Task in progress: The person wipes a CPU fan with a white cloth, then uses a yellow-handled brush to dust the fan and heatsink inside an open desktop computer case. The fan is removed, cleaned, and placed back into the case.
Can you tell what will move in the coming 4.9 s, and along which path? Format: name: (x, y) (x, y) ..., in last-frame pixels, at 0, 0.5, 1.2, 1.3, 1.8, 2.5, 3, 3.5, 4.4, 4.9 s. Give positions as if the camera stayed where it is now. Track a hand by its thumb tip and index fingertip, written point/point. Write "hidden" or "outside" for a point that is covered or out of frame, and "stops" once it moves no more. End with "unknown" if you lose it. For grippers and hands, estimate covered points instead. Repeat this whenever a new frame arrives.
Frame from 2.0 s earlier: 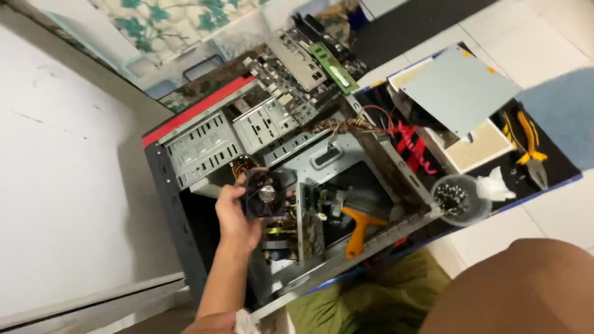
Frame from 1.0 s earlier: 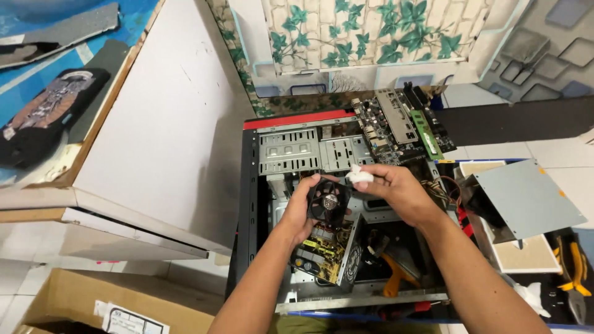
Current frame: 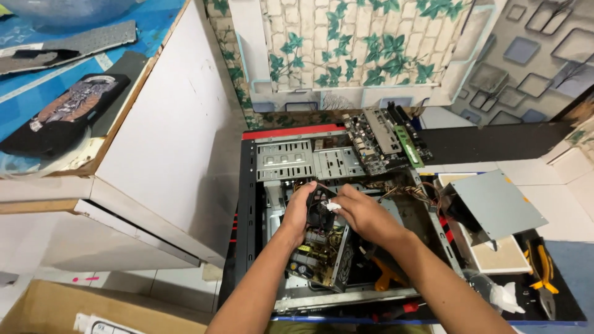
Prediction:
crumpled white cloth: (333, 206) (334, 204) (331, 204) (328, 207) (324, 213) (340, 209) (341, 197) (335, 192) (324, 206) (329, 221)
left hand: (317, 181)/(322, 183) (318, 180)/(325, 185) (298, 179)/(314, 181) (296, 181)/(313, 182) (298, 180)/(314, 185) (306, 181)/(318, 187) (305, 184)/(320, 186) (307, 188)/(324, 186) (322, 192)/(337, 191) (308, 184)/(323, 183)
right hand: (335, 209)/(334, 205) (337, 206)/(336, 202) (335, 209)/(333, 203) (333, 210)/(332, 205) (327, 216)/(327, 214) (336, 213)/(340, 214) (341, 199)/(339, 197) (336, 196)/(335, 192) (327, 210)/(324, 204) (328, 221)/(326, 218)

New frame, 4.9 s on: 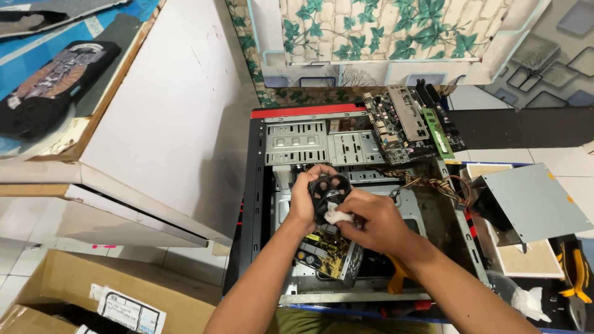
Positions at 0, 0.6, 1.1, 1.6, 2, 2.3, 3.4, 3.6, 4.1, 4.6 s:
crumpled white cloth: (338, 216) (327, 224) (360, 190) (351, 192) (350, 194) (342, 195) (351, 187) (346, 190) (336, 196) (341, 193)
left hand: (317, 173)/(334, 171) (322, 180)/(336, 181) (317, 178)/(332, 178) (318, 180)/(335, 180) (319, 179)/(338, 179) (320, 176)/(330, 184) stops
right hand: (337, 216)/(336, 213) (331, 223)/(330, 224) (358, 193)/(357, 194) (352, 192)/(351, 191) (347, 196)/(347, 196) (347, 197)/(342, 196) (351, 190)/(349, 185) (348, 193)/(345, 188) (339, 202)/(333, 194) (346, 196)/(337, 190)

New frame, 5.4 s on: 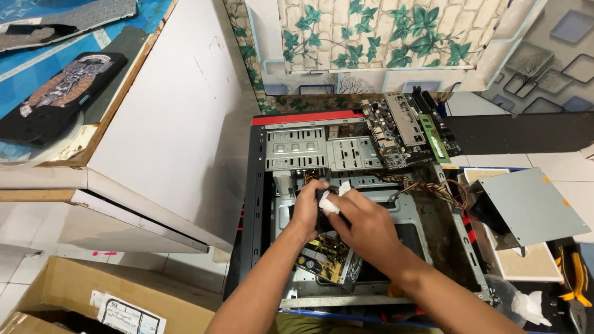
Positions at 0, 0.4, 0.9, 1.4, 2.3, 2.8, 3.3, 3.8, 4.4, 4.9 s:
black square cooling fan: (324, 212) (323, 213) (327, 206) (332, 199) (331, 203) (326, 201) (334, 204) stops
crumpled white cloth: (331, 200) (330, 204) (328, 219) (344, 195) (344, 197) (351, 198) (361, 179) (370, 177) (369, 179) (358, 193)
left hand: (325, 184)/(326, 187) (327, 186)/(328, 188) (329, 190)/(332, 198) (332, 187)/(337, 186) (333, 192)/(332, 192) (325, 186)/(329, 188) (317, 167)/(348, 192) (324, 176)/(340, 194) (325, 176)/(338, 192) (324, 179)/(337, 190)
right hand: (332, 210)/(327, 199) (328, 214)/(324, 202) (330, 217)/(324, 214) (343, 200)/(333, 190) (341, 205)/(333, 198) (352, 204)/(345, 200) (363, 184)/(358, 183) (372, 181)/(369, 180) (372, 180)/(363, 171) (352, 194)/(349, 185)

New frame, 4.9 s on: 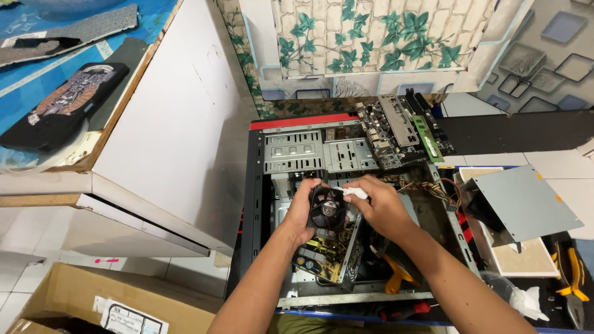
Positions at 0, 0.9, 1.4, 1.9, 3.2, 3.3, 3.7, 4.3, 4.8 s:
crumpled white cloth: (355, 193) (362, 180) (360, 184) (345, 196) (343, 200) (342, 202) (335, 213) (350, 193) (353, 187)
left hand: (320, 180)/(333, 190) (322, 178)/(336, 190) (316, 174)/(333, 188) (329, 189)/(339, 189) (307, 170)/(321, 185) (306, 170)/(320, 185) (306, 170)/(319, 186) (311, 170)/(325, 188) (315, 171)/(328, 185)
right hand: (348, 194)/(345, 185) (357, 185)/(355, 177) (353, 183)/(349, 176) (336, 196)/(333, 189) (341, 203)/(342, 196) (341, 205)/(341, 200) (335, 219)/(335, 215) (349, 196)/(348, 194) (359, 186)/(345, 185)

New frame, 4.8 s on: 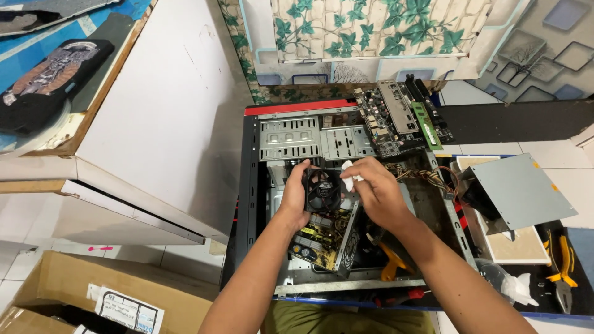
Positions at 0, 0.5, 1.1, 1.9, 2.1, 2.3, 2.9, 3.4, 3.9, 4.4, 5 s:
black square cooling fan: (323, 189) (323, 192) (322, 193) (322, 205) (323, 215) (319, 234) (336, 255) (350, 251) stops
crumpled white cloth: (350, 175) (367, 184) (361, 180) (349, 197) (350, 198) (340, 210) (349, 202) (352, 201) (346, 203) stops
left hand: (311, 159)/(325, 174) (315, 163)/(329, 174) (317, 159)/(333, 171) (322, 197)/(332, 180) (320, 214)/(323, 194) (311, 237)/(313, 220) (327, 264)/(326, 252) (343, 266)/(337, 258) (355, 266)/(347, 254) (349, 256)/(347, 247) (357, 258)/(348, 252)
right hand: (356, 175)/(342, 173) (347, 179)/(361, 186) (349, 183)/(346, 168) (333, 207)/(330, 187) (335, 204)/(331, 194) (330, 216)/(329, 215) (340, 203)/(336, 204) (349, 204)/(342, 204) (348, 205)/(341, 204) (361, 203)/(359, 207) (359, 206)/(351, 208)

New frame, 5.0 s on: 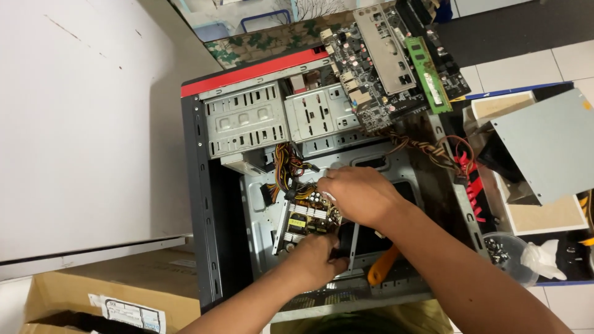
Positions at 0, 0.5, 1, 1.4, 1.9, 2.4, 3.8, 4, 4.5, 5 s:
crumpled white cloth: (327, 194) (327, 193) (327, 187) (330, 181) (335, 175) (344, 179) (361, 169) (366, 165) (369, 175) (368, 176)
left hand: (346, 263)/(337, 249) (347, 269)/(334, 256) (357, 265)/(342, 249) (348, 243)/(339, 237) unknown
right hand: (345, 194)/(336, 198) (341, 190)/(331, 193) (347, 186)/(340, 192) (344, 183)/(333, 187) (337, 179)/(334, 182) (345, 179)/(339, 178) (353, 169)/(347, 165) (352, 169)/(357, 170) (347, 175)/(367, 185) (347, 177)/(371, 187)

